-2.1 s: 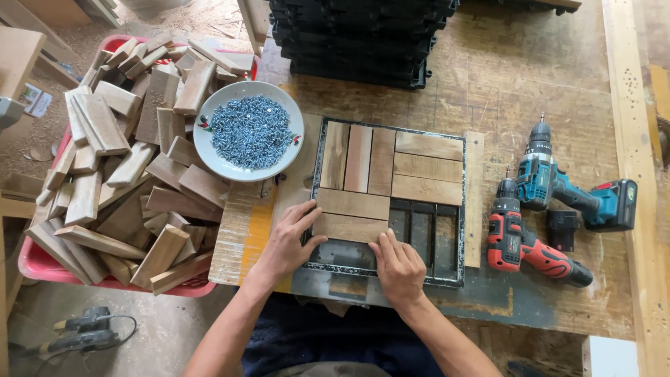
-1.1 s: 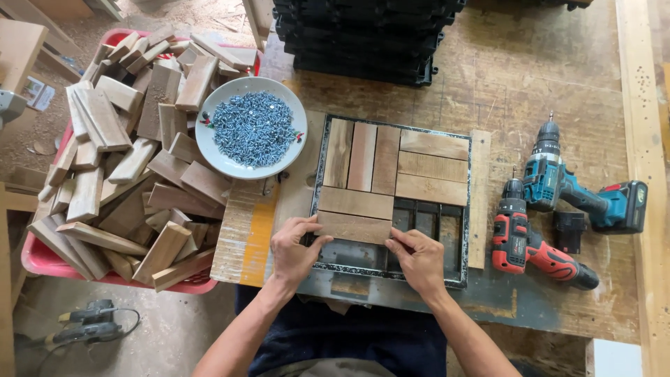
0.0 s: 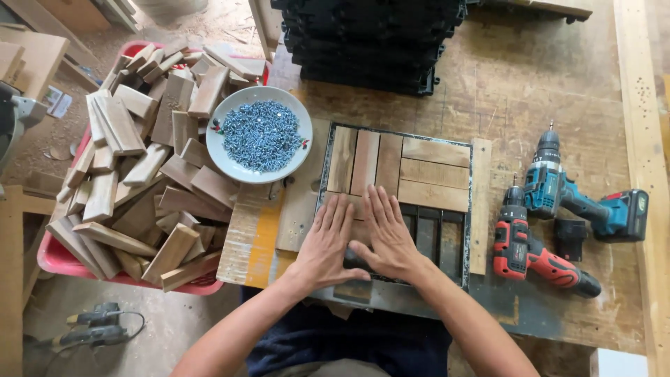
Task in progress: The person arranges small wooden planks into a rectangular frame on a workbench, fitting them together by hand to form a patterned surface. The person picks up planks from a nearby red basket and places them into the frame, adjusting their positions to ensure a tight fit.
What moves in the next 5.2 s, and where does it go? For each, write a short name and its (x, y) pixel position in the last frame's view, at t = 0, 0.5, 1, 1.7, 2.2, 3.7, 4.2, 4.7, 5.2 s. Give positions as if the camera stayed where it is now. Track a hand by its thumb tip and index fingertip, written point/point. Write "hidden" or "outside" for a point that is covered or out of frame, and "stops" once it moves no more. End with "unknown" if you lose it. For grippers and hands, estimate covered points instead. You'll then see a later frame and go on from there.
left hand: (370, 284)/(351, 209) (375, 287)/(349, 205) (388, 224)/(369, 172) (239, 166)/(212, 148) (103, 197)/(99, 191) (377, 211)/(371, 192) (373, 205)/(370, 189) stops
right hand: (348, 245)/(362, 195) (357, 214)/(365, 181) (416, 158)/(437, 136) (322, 157)/(327, 134) (146, 182)/(132, 173) (385, 254)/(410, 233) (373, 257)/(400, 218) (429, 178)/(435, 148) (386, 175)/(400, 150)

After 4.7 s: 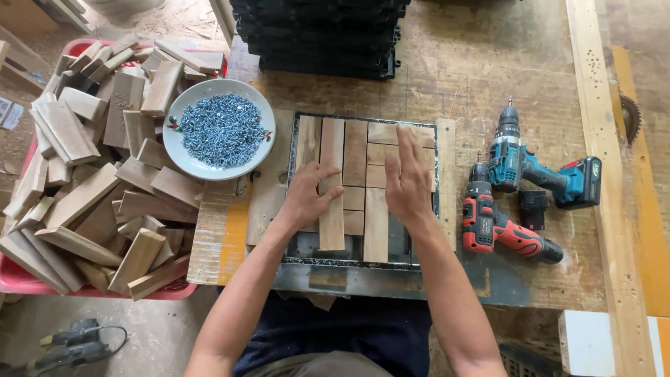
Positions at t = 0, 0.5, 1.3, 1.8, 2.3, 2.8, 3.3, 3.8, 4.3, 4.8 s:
pale yellowish wooden plank: (376, 224) (376, 224) (376, 224) (376, 224) (373, 223) (378, 227) (404, 230) stops
left hand: (340, 187)/(339, 172) (342, 187)/(340, 170) (340, 185)/(337, 166) (331, 182)/(328, 165) (327, 181)/(323, 168) (328, 184)/(324, 170) (343, 193)/(340, 175) stops
right hand: (391, 155)/(397, 125) (353, 158)/(365, 131) (366, 167)/(384, 134) (361, 192)/(373, 150) (354, 220)/(380, 185) (374, 256)/(385, 228) (387, 253)/(400, 236) (387, 257)/(403, 230) (399, 262)/(413, 235) (388, 259)/(419, 218)

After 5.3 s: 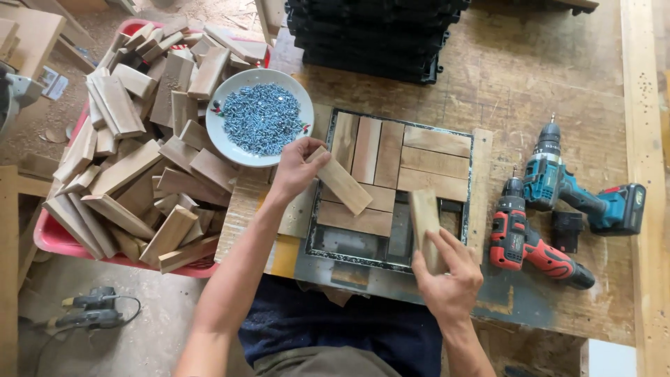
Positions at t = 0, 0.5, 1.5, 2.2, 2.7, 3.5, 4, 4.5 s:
pale yellowish wooden plank: (428, 230) (351, 245) (354, 244) (354, 245) (358, 240) (356, 219) (351, 244) (354, 245)
tan wooden plank: (340, 181) (323, 183) (436, 227) (442, 228) (440, 228) (408, 196) stops
left hand: (330, 153)/(326, 148) (312, 159)/(310, 150) (389, 267)/(392, 216) (366, 262)/(366, 246) (364, 251)/(373, 240) (349, 224)/(342, 210) (326, 260)/(337, 235) (343, 257)/(347, 232)
right hand: (420, 252)/(430, 232) (362, 259)/(351, 250) (429, 244)/(449, 226) (439, 237)/(452, 224) (438, 238)/(449, 225) (364, 229)/(361, 202) (350, 258)/(345, 243) (373, 255)/(363, 225)

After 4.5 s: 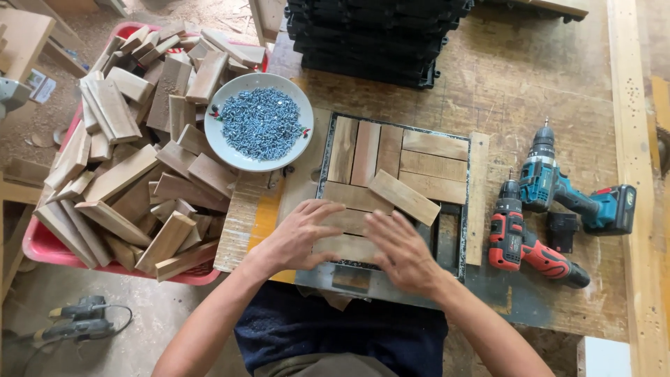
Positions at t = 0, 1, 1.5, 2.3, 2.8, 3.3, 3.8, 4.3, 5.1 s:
tan wooden plank: (404, 197) (404, 229) stops
left hand: (341, 261)/(345, 236) (376, 273)/(382, 219) (373, 275)/(397, 231) (376, 287)/(400, 229) (379, 280)/(402, 229) (372, 268)/(356, 200) (369, 227)/(328, 182) (347, 211)/(327, 190) (383, 229)/(384, 192)
right hand: (372, 258)/(361, 228) (384, 232)/(410, 209) (383, 265)/(392, 223) (408, 259)/(418, 209) (392, 253)/(398, 211) (396, 245)/(412, 212) (399, 237)/(417, 207) (395, 230)/(407, 206) (382, 232)/(403, 196)

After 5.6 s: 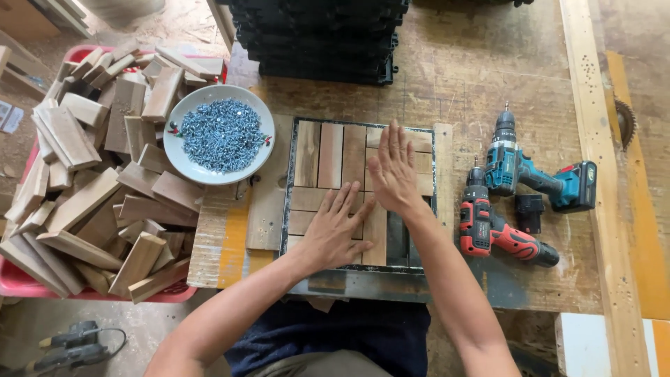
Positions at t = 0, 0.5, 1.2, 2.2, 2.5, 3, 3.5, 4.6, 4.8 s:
warm brown wooden plank: hidden hidden hidden hidden hidden (162, 200) (101, 192) (399, 229) (399, 228)
beige wooden plank: hidden hidden hidden hidden (67, 168) (79, 186) (85, 157) (358, 201) (359, 201)
left hand: (375, 245)/(375, 199) (391, 264)/(388, 210) (371, 259)/(362, 198) (102, 193)/(105, 176) (78, 170)/(79, 171) (100, 184)/(61, 171) (88, 158)/(92, 164) (362, 194)/(352, 170) (364, 193)/(354, 169)
right hand: (371, 157)/(383, 125) (382, 161)/(395, 130) (350, 145)/(365, 116) (149, 180)/(130, 167) (154, 178)/(138, 169) (167, 194)/(175, 178) (129, 179)/(120, 132) (400, 210)/(412, 192) (401, 216)/(411, 197)

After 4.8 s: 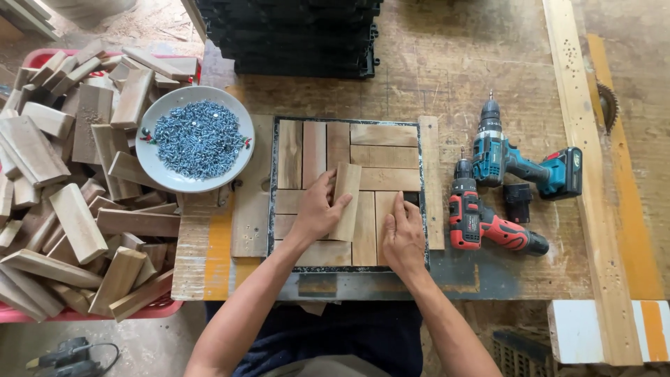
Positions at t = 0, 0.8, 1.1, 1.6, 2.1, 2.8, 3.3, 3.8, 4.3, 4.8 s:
beige wooden plank: (344, 202) (342, 202) (345, 203) (344, 202) (345, 202) (339, 201) (387, 203) (412, 229) stops
left hand: (350, 193)/(338, 169) (348, 194)/(335, 171) (346, 194)/(335, 171) (349, 193)/(338, 169) (348, 196)/(337, 167) (341, 192)/(326, 164) (382, 202)/(383, 175) (385, 214)/(387, 178) (387, 218)/(389, 179) (385, 220)/(390, 180)
right hand: (389, 214)/(398, 194) (381, 238)/(397, 202) (393, 281)/(382, 201) (392, 274)/(368, 216) (367, 266)/(383, 218) (351, 222)/(373, 176) (387, 202)/(380, 184) (399, 224)/(422, 204) (396, 223)/(415, 200) (408, 264)/(415, 204)

